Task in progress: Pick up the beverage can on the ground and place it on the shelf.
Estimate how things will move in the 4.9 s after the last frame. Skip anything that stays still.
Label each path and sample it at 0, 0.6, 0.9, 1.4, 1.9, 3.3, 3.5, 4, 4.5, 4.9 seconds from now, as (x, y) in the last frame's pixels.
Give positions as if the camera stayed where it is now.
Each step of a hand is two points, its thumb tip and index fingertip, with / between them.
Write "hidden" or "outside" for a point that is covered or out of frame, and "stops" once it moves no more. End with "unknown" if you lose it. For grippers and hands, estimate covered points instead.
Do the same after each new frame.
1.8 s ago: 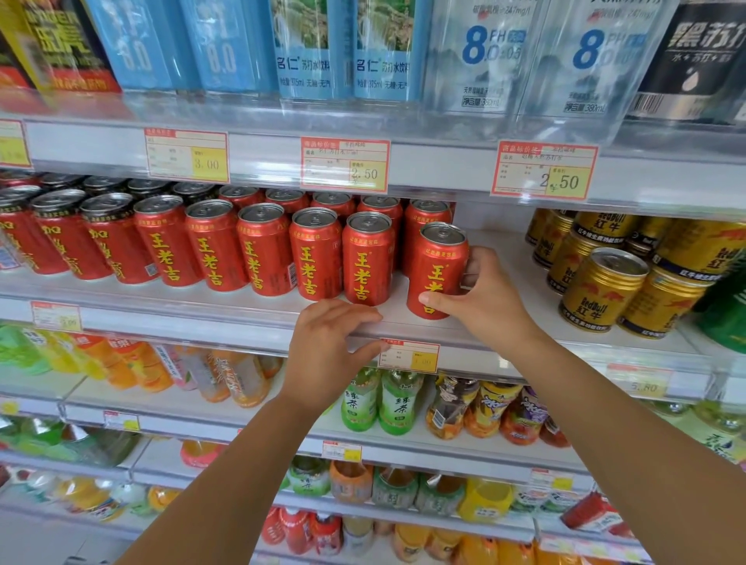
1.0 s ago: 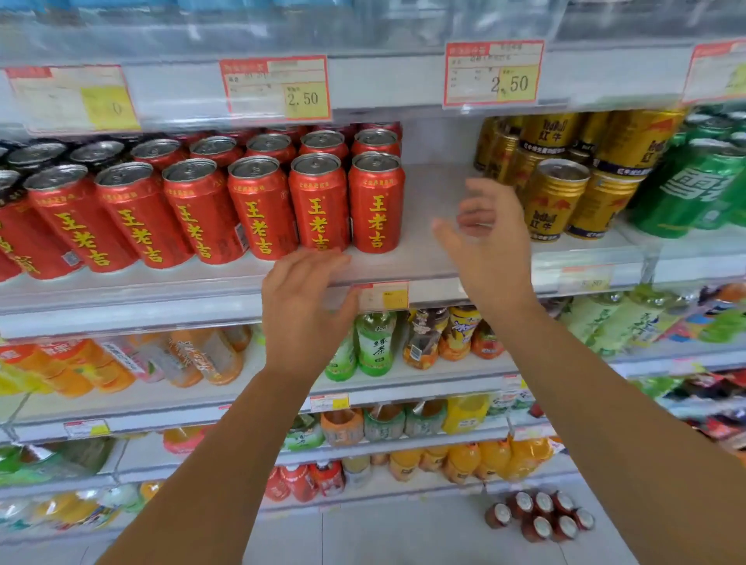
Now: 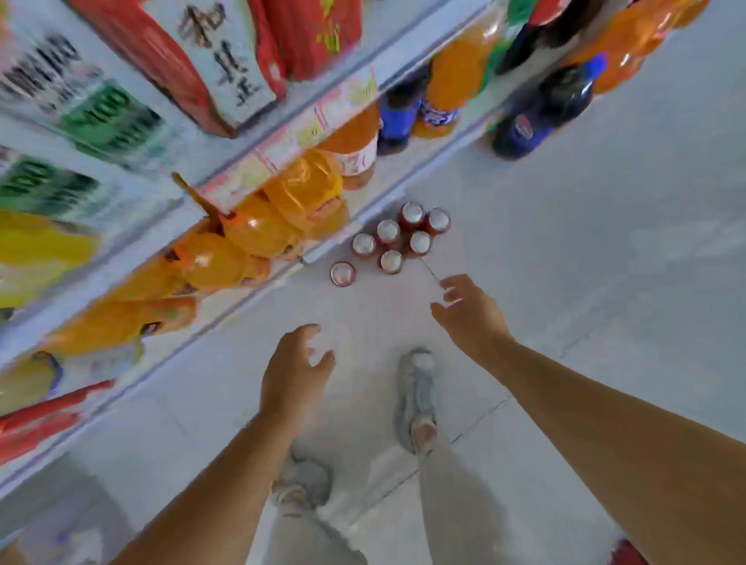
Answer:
red Wanglaoji can: (342, 274) (342, 274) (343, 277) (267, 314) hidden hidden hidden hidden hidden hidden
red Wanglaoji can: (390, 262) (390, 262) (394, 266) (392, 296) hidden hidden hidden hidden hidden hidden
left hand: (332, 350)/(320, 328) (358, 290)/(330, 260) (359, 289)/(338, 268) (315, 336)/(257, 293) unknown
right hand: (433, 301)/(438, 284) (378, 278)/(396, 251) (379, 276)/(398, 258) (351, 305)/(403, 274) unknown

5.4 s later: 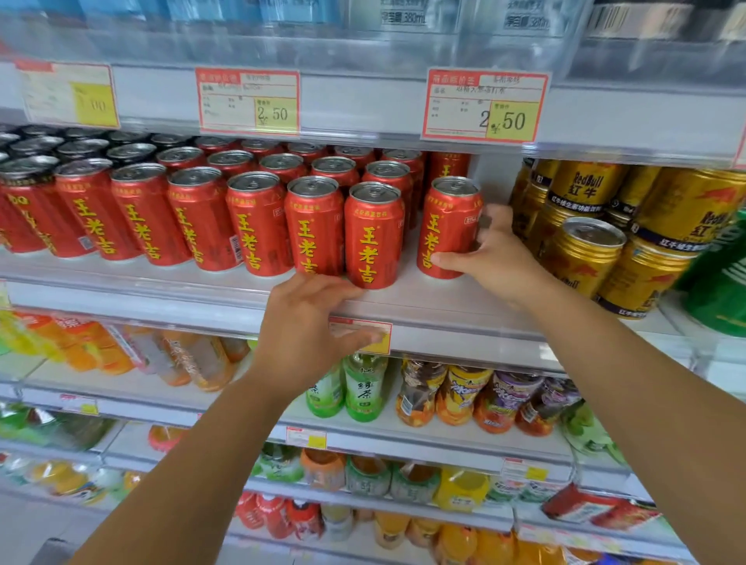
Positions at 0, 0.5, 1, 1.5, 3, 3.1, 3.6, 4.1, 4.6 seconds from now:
red Wanglaoji can: (449, 228) (444, 204) (445, 192) (447, 186) stops
red Wanglaoji can: outside outside outside outside outside outside outside outside (685, 522)
left hand: (382, 332)/(360, 296) (382, 334)/(363, 292) (382, 332)/(363, 290) (407, 345)/(404, 312) outside outside outside outside outside/(678, 483)
right hand: (429, 261)/(465, 213) (425, 221)/(460, 198) (429, 206)/(453, 185) (522, 278)/(538, 245) outside outside outside outside outside

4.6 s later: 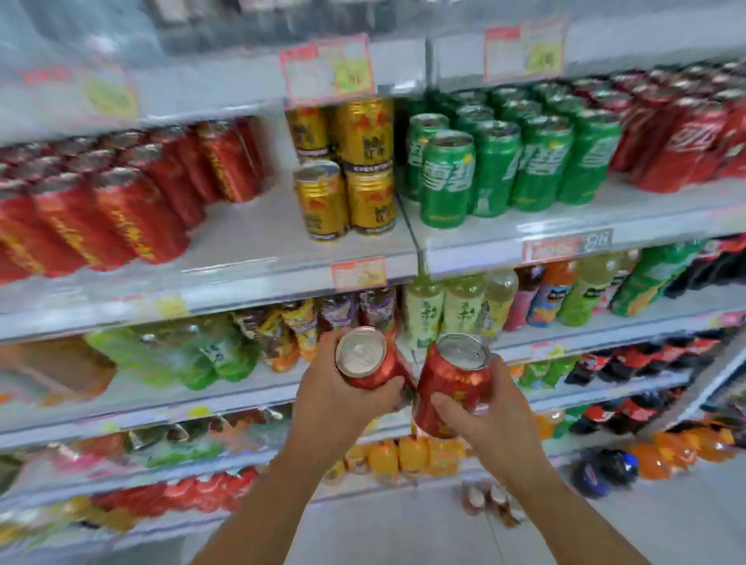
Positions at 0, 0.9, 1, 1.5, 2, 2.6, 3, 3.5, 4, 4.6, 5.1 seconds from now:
red Wanglaoji can: (373, 366) (66, 289) (63, 286) (69, 279) (97, 275) (164, 216) (203, 217) (199, 213) stops
red Wanglaoji can: (451, 384) (209, 201) (217, 200) (219, 190) (215, 184) (208, 157) stops
left hand: (407, 388)/(374, 342) (97, 291)/(49, 259) (93, 288)/(47, 253) (99, 281)/(53, 244) (122, 276)/(85, 237) (167, 238)/(138, 195) (178, 305)/(158, 275) (178, 304)/(159, 275) (169, 298)/(151, 265) (459, 503)/(460, 481) (492, 545)/(485, 526)
right hand: (434, 402)/(456, 371) (184, 211)/(209, 188) (189, 205)/(223, 187) (202, 214)/(237, 176) (207, 206)/(238, 177) (153, 254)/(176, 194) (188, 239)/(215, 196) (189, 237)/(215, 200) (199, 234)/(235, 196) (575, 508)/(570, 489) (573, 554)/(573, 554)

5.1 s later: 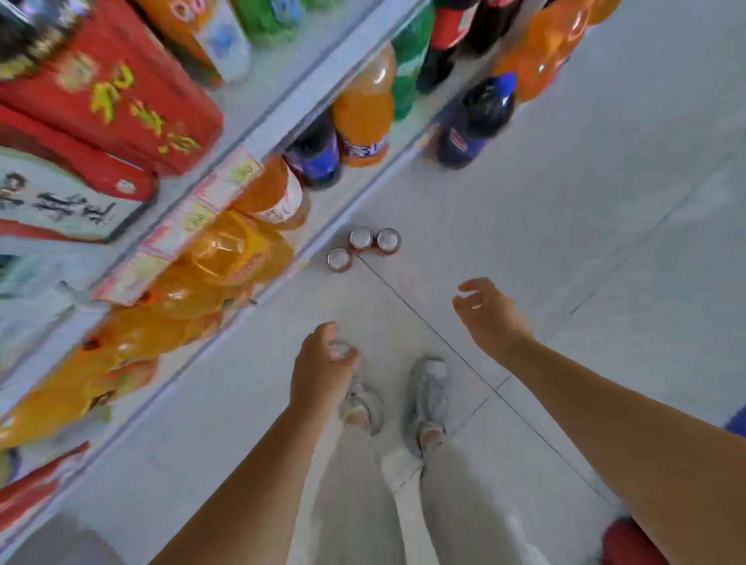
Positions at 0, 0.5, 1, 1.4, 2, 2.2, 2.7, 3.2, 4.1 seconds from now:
red Wanglaoji can: (339, 260) (339, 260) (343, 277) (286, 284) hidden hidden hidden hidden hidden
red Wanglaoji can: (387, 241) (387, 241) (402, 270) (429, 277) hidden hidden hidden hidden hidden
left hand: (354, 352)/(339, 326) (361, 275)/(325, 252) (363, 280)/(335, 271) (341, 305)/(271, 252) unknown
right hand: (459, 294)/(459, 288) (384, 263)/(404, 227) (389, 277)/(407, 260) (389, 297)/(427, 255) unknown

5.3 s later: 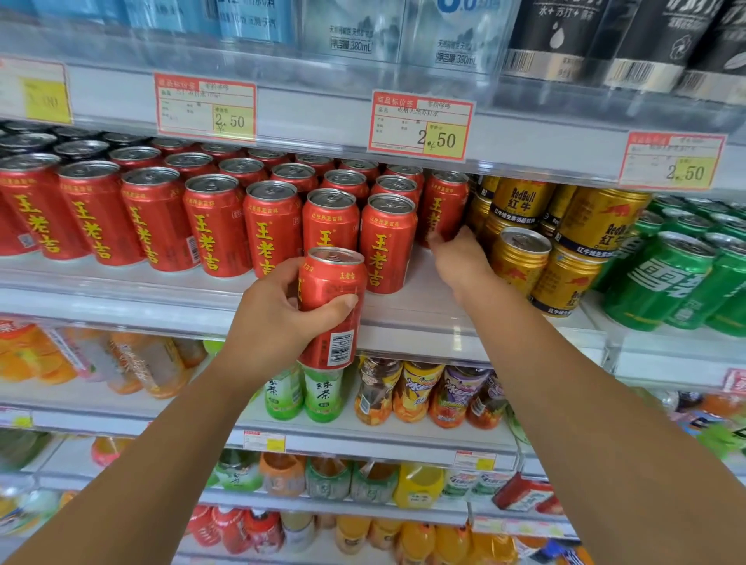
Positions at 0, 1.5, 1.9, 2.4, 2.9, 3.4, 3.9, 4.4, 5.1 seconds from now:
red Wanglaoji can: (330, 308) (436, 239) (438, 226) (439, 199) stops
red Wanglaoji can: (442, 209) (445, 181) (445, 181) (445, 181) hidden hidden hidden hidden hidden
left hand: (359, 304)/(339, 269) (377, 327)/(368, 304) (378, 326)/(369, 304) (381, 326)/(388, 316) outside outside outside outside outside
right hand: (432, 229)/(451, 225) (416, 263)/(454, 229) (435, 249)/(464, 227) (484, 300)/(484, 271) outside outside outside outside outside

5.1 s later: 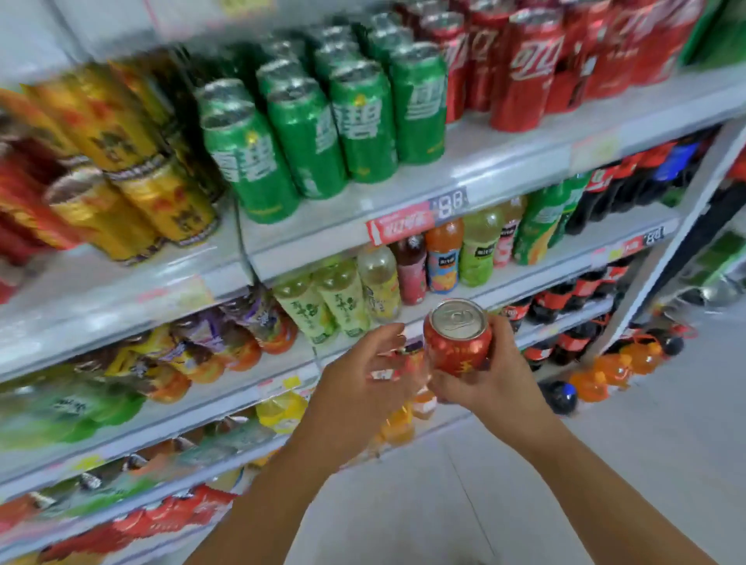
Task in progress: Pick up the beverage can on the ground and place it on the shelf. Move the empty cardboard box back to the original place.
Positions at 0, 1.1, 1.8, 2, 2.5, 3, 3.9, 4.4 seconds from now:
red Wanglaoji can: (456, 344) (3, 247) (19, 241) (22, 237) (26, 233) (21, 232) outside hidden
left hand: (439, 375)/(414, 327) outside outside outside outside outside outside outside
right hand: (430, 381)/(460, 325) outside/(15, 203) (7, 281)/(40, 209) (8, 277)/(43, 204) (11, 269)/(50, 201) (24, 282)/(45, 207) (13, 511)/outside outside

